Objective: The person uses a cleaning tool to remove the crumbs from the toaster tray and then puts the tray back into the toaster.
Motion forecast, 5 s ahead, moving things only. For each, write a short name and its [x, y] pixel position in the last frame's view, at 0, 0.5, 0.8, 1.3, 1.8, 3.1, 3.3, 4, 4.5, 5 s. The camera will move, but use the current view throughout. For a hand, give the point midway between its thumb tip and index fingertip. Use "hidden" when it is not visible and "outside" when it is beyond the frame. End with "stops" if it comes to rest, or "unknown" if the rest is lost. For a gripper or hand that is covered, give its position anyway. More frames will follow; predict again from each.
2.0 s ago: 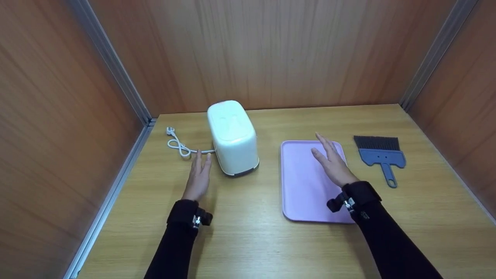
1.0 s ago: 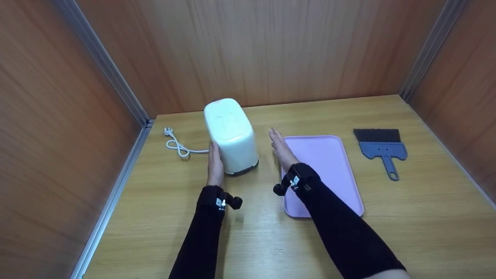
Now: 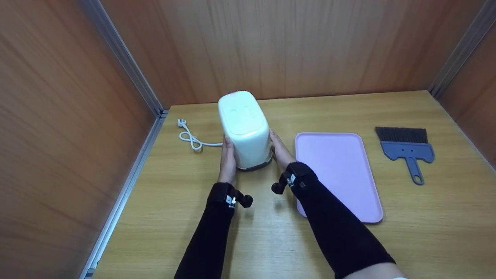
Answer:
white toaster: [245, 130] [244, 130] [244, 130] [245, 131] [245, 136] [249, 149] stops
left hand: [222, 135] [222, 135] [222, 135] [223, 136] [222, 140] [228, 157] [228, 157] [229, 157] stops

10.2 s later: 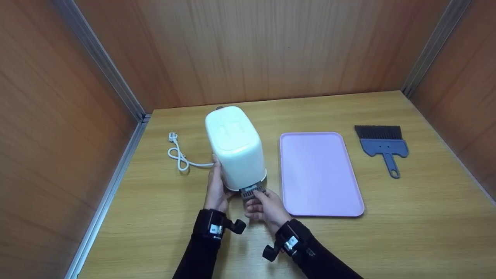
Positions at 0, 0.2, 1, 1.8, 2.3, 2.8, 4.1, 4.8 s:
metal crumb tray with gray handle: [253, 190] [253, 190] [255, 192] [257, 195] [258, 199] [261, 202] [270, 209] [283, 202]
right hand: [250, 192] [250, 193] [255, 198] [256, 204] [259, 211] [264, 217] [283, 227] [295, 221]

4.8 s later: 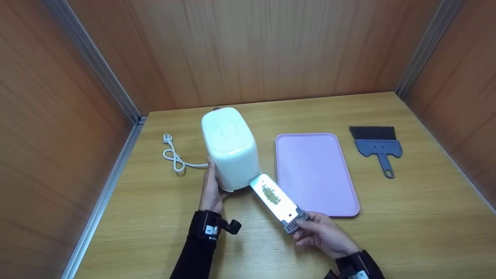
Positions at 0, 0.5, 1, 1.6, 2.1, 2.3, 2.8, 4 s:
metal crumb tray with gray handle: [278, 202] [278, 202] [279, 202] [280, 200] [286, 197] [288, 193] [292, 182] [290, 164]
left hand: [214, 157] [213, 160] [213, 162] [207, 166] [212, 184] [219, 192] [252, 193] [288, 182]
right hand: [290, 221] [291, 222] [291, 221] [292, 220] [298, 217] [300, 213] [301, 203] [289, 186]

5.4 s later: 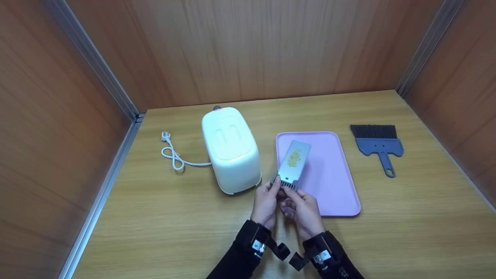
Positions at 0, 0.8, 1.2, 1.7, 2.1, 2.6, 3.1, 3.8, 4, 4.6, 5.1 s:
metal crumb tray with gray handle: [293, 164] [289, 163] [291, 169] [291, 177] [292, 179] stops
left hand: [279, 181] [269, 171] [268, 172] [267, 178] stops
right hand: [280, 189] [291, 191] [306, 192] [328, 189] [340, 181] [360, 159] [371, 152] [384, 167] stops

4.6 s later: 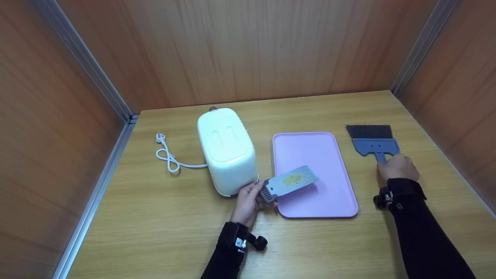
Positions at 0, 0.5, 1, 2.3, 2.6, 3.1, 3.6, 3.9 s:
blue hand brush: [374, 144] [374, 144] [376, 143] [381, 136] [387, 128] [378, 128] [348, 133] [331, 138]
right hand: [380, 168] [379, 168] [383, 163] [400, 136] [410, 131] [414, 128] [385, 126] [367, 127]

